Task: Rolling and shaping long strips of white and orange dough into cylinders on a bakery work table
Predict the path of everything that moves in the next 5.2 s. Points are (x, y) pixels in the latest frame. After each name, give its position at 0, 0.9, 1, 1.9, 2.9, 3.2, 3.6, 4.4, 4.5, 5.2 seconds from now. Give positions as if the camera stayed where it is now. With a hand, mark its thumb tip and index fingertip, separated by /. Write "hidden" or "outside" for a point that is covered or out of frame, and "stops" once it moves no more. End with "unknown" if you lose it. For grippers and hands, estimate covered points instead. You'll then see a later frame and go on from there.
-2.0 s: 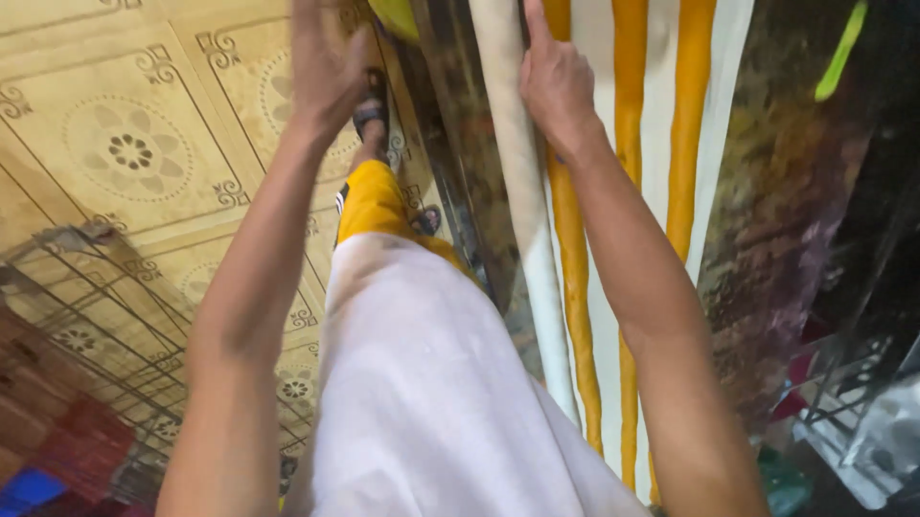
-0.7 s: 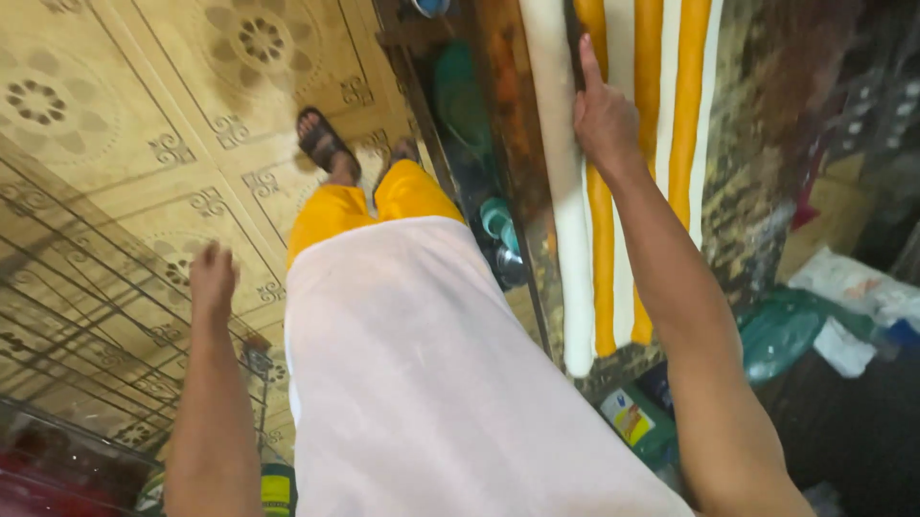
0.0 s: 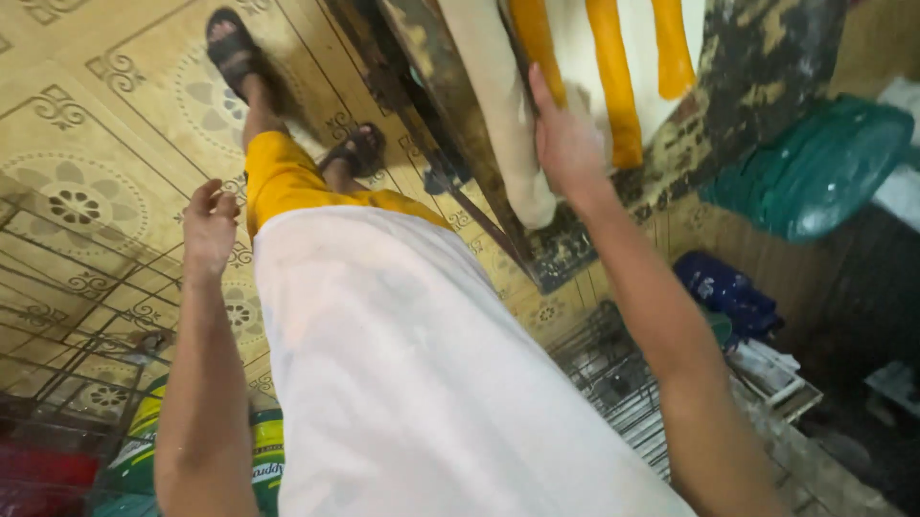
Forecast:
long white dough roll: (492, 86) (492, 86) (492, 86) (580, 382) (527, 317) (516, 287) (493, 273) (430, 161) (439, 167) (391, 133)
blue-handled dough scraper: (520, 72) (675, 344) (672, 354) hidden hidden hidden hidden hidden hidden hidden
left hand: (226, 195)/(220, 181) (491, 373)/(498, 360) (528, 382)/(540, 373) (568, 414)/(589, 394) (548, 388)/(568, 377) (522, 330)/(548, 310) (529, 362)/(553, 324) (429, 210)/(443, 169) (432, 196)/(452, 154) (335, 63)/outside
right hand: (542, 124)/(542, 72) (666, 348)/(676, 345) (665, 353)/(683, 351) (575, 420)/(591, 408) (574, 413)/(595, 404) (536, 345)/(562, 339) (515, 343)/(537, 324) (462, 271)/(501, 251) (427, 235)/(479, 213) (331, 120)/(390, 77)

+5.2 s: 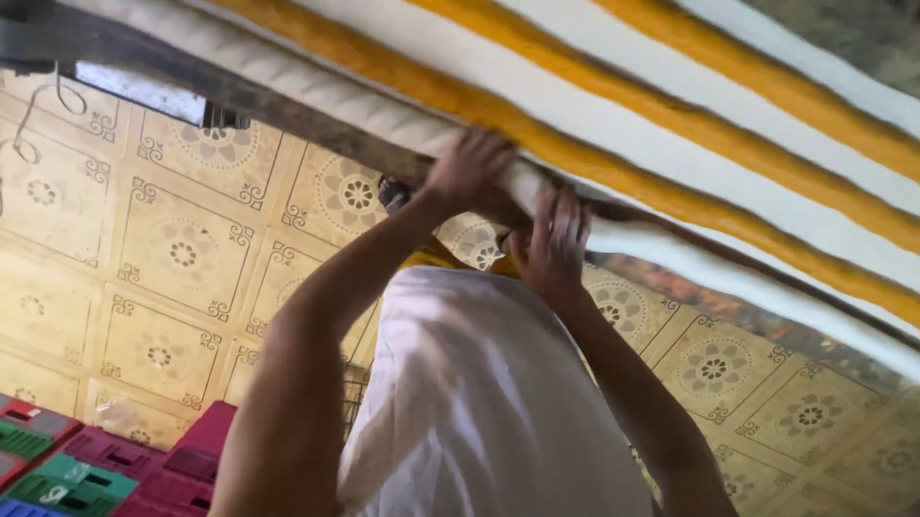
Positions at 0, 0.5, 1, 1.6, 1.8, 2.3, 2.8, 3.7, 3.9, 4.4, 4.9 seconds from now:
long white dough roll: (575, 223) (571, 208) (552, 202) (496, 166) (479, 162) (453, 162) (481, 177) (407, 165) (384, 154) stops
orange dough strip: (582, 161) (582, 161) (582, 161) (582, 161) (582, 161) (582, 161) (582, 161) (582, 161) outside outside outside
flat white dough sheet: (676, 115) (676, 115) (676, 115) (676, 115) (676, 115) (676, 115) (676, 115) (676, 115) (676, 115) outside outside
left hand: (517, 204)/(518, 154) (381, 143)/(370, 97) (311, 117)/(302, 67) outside outside outside (44, 20)/outside outside outside outside outside
right hand: (531, 238)/(555, 191) (438, 184)/(460, 137) (375, 139)/(384, 92) (165, 56)/outside (82, 18)/outside (91, 29)/outside (72, 18)/outside outside outside outside outside

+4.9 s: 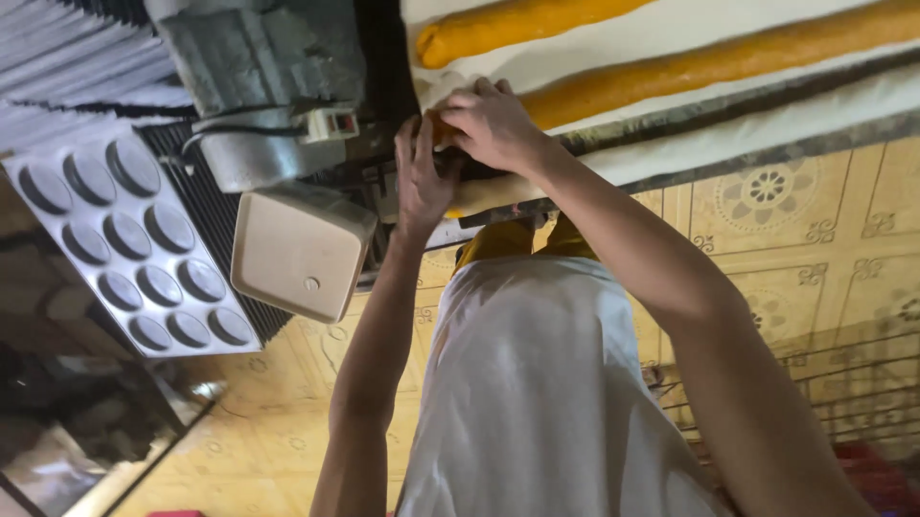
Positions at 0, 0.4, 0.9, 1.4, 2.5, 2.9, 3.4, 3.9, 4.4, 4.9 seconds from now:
orange dough strip: (683, 72) (668, 78) (667, 84) (638, 90) (619, 98) (627, 100) (633, 95) (653, 86) (677, 83) (707, 70)
flat white dough sheet: (661, 36) (630, 46) (612, 47) (584, 56) (581, 53) (583, 56) (586, 41) (576, 14) (616, 11) outside
left hand: (451, 155)/(424, 113) (438, 122)/(428, 100) (455, 127)/(426, 88) (458, 128)/(451, 75) (564, 113)/(554, 48) (584, 112)/(581, 45) (637, 102)/(636, 33) (675, 105)/(686, 18) (733, 75)/(734, 8) (786, 65)/outside
right hand: (446, 136)/(444, 125) (463, 118)/(448, 104) (467, 104)/(455, 104) (493, 95)/(465, 68) (594, 93)/(573, 55) (633, 84)/(624, 44) (695, 73)/(683, 30) (723, 61)/(705, 23) (822, 41)/outside (848, 43)/outside

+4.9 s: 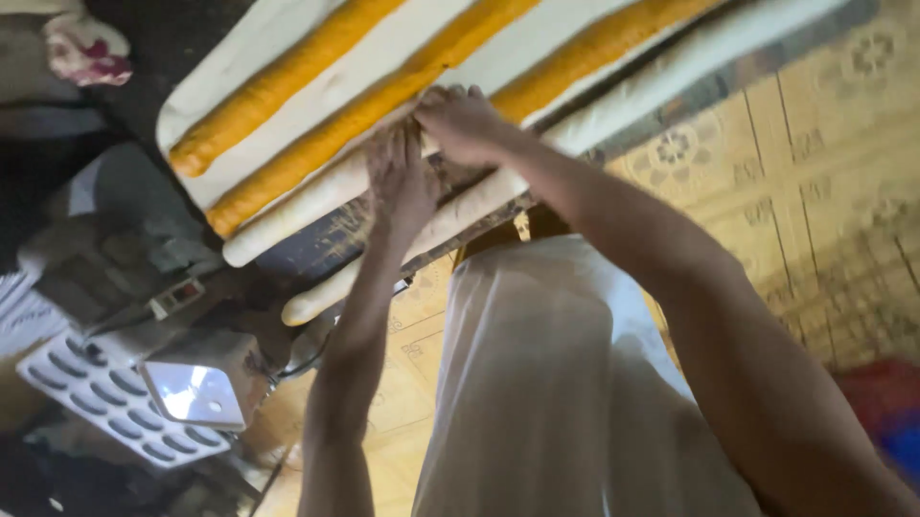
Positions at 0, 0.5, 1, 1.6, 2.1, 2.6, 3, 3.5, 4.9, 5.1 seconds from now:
orange dough strip: (532, 89) (561, 73) (641, 22) outside outside outside outside outside outside outside
flat white dough sheet: (424, 65) (459, 48) outside outside outside outside outside outside outside outside
left hand: (433, 172)/(404, 125) (472, 140)/(441, 91) (505, 113)/(482, 57) (532, 104)/(519, 38) (570, 69)/(548, 11) (627, 37)/outside (652, 27)/outside (699, 2)/outside outside outside
right hand: (440, 162)/(412, 125) (478, 135)/(451, 101) (541, 68)/(513, 45) (575, 50)/(536, 36) (593, 61)/outside (674, 12)/outside outside outside outside outside

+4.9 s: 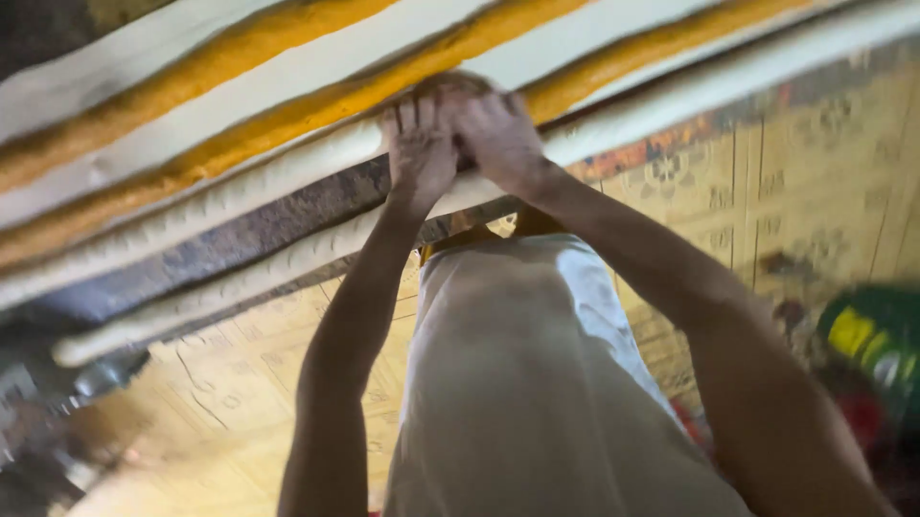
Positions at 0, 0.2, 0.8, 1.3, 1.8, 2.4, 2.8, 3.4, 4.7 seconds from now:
orange dough strip: (553, 95) (600, 73) (646, 57) (666, 42) (781, 1) (793, 2) outside outside outside
flat white dough sheet: (388, 72) (421, 47) (510, 16) outside outside outside outside outside outside
left hand: (452, 131)/(437, 88) (482, 134)/(463, 80) (534, 107)/(510, 61) (545, 96)/(537, 39) (616, 89)/(598, 27) (650, 62)/outside (659, 49)/outside (736, 35)/outside outside
right hand: (467, 126)/(445, 83) (512, 110)/(469, 86) (554, 113)/(536, 49) (569, 98)/(549, 36) (622, 33)/(610, 34) (693, 41)/outside (698, 62)/outside outside outside

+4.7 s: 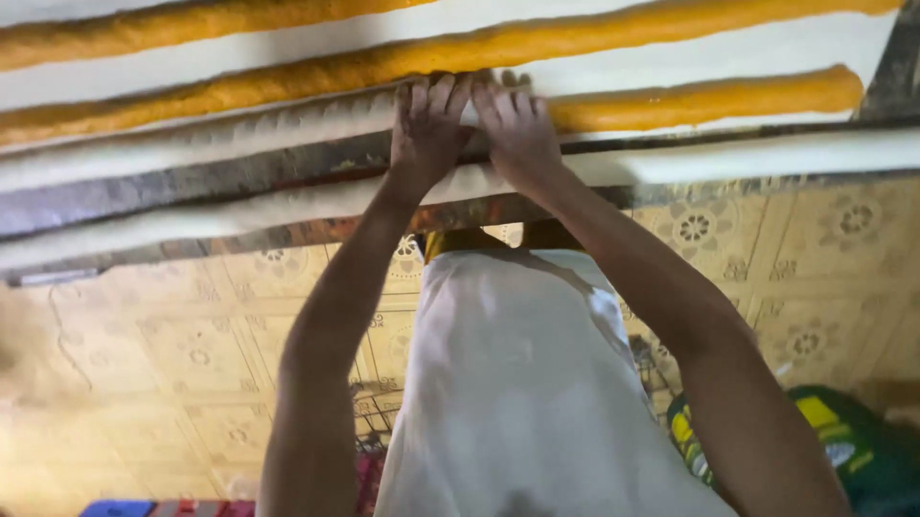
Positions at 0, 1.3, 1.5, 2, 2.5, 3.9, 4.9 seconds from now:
orange dough strip: (575, 113) (718, 94) (745, 94) (791, 92) (835, 81) (895, 86) (916, 70)
flat white dough sheet: (431, 43) (519, 32) (526, 34) (571, 28) (555, 23) (678, 1) outside
left hand: (480, 130)/(464, 80) (559, 123)/(570, 71) (573, 105)/(585, 60) (620, 119)/(632, 61) (654, 115)/(668, 47) (757, 91)/(794, 35) (890, 93)/(905, 22)
right hand: (500, 128)/(471, 87) (595, 103)/(570, 71) (617, 104)/(610, 57) (657, 116)/(657, 55) (711, 90)/(675, 67) (812, 96)/(834, 38) outside

